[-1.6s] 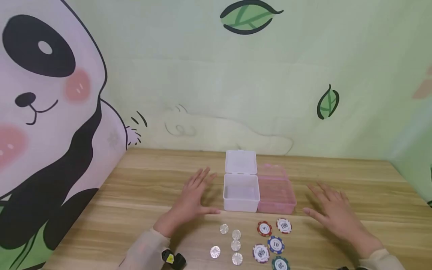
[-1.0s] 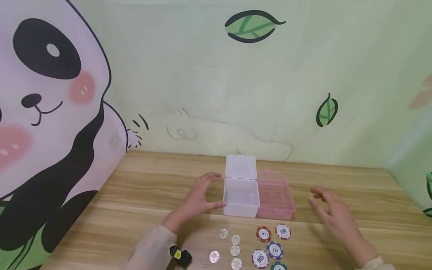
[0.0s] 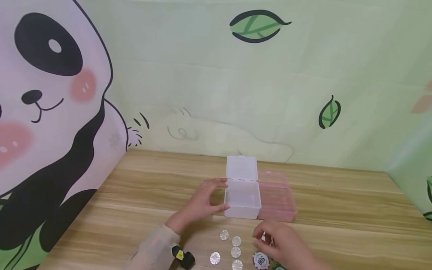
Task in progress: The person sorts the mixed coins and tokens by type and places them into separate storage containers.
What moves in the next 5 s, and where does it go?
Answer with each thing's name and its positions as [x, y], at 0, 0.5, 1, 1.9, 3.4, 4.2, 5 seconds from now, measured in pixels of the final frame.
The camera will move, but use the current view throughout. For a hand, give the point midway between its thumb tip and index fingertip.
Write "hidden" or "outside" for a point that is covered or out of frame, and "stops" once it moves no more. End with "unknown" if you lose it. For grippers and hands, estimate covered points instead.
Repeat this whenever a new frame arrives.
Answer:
silver coin: [237, 265] [237, 265] [235, 266] [236, 265] [238, 214] [232, 202] hidden
right hand: [249, 233] [235, 252] [232, 255] [233, 255] [234, 206] [229, 194] [228, 197]

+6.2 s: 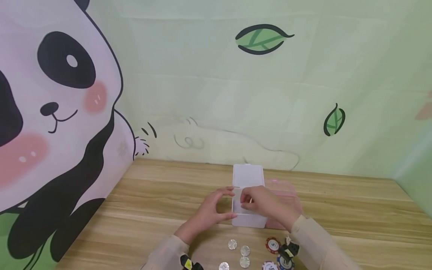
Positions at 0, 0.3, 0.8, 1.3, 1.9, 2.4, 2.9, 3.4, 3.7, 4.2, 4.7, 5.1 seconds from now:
silver coin: [244, 262] [244, 262] [244, 262] [244, 262] [242, 262] [242, 262] [242, 261] [242, 261] [242, 262] [243, 256] [248, 235] [251, 217]
right hand: [238, 200] [237, 201] [233, 221] [236, 241] [237, 252] [237, 254] [237, 252] [238, 253] [238, 253] [239, 246] [244, 225] [247, 209]

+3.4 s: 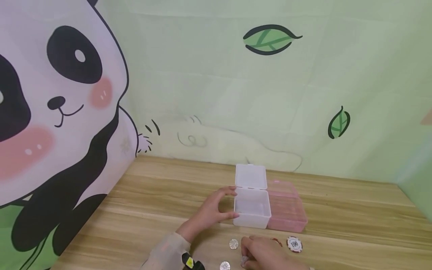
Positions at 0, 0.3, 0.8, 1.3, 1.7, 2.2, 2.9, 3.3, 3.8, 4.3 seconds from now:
silver coin: [244, 261] [244, 262] [245, 255] [251, 235] [254, 217] [252, 204] [245, 208] stops
right hand: [240, 252] [240, 253] [241, 246] [247, 225] [250, 209] [248, 197] [239, 200] [239, 202] [240, 201] [241, 199]

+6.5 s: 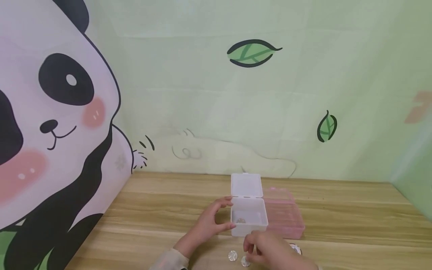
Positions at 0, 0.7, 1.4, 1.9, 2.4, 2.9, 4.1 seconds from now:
silver coin: [245, 261] [245, 261] [244, 261] [245, 260] [245, 262] [245, 257] [244, 215]
right hand: [241, 246] [240, 252] [240, 252] [242, 251] [239, 252] [241, 246] [240, 207]

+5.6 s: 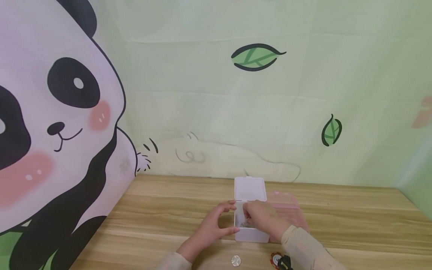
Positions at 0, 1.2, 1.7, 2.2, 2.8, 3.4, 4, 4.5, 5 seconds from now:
right hand: [244, 213] [245, 212] [242, 220] [235, 236] [230, 248] [231, 251] stops

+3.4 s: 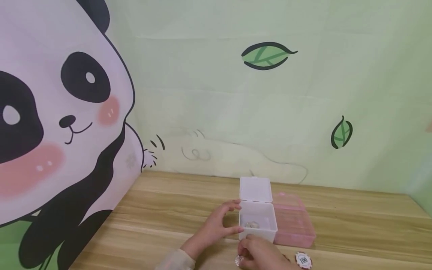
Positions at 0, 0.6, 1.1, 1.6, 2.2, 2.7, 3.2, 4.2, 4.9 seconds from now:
silver coin: [239, 261] [241, 261] [242, 260] [242, 261] [240, 257] [246, 240] [248, 223] [245, 224] hidden
right hand: [235, 250] [237, 250] [237, 250] [237, 250] [236, 247] [242, 231] [245, 215] stops

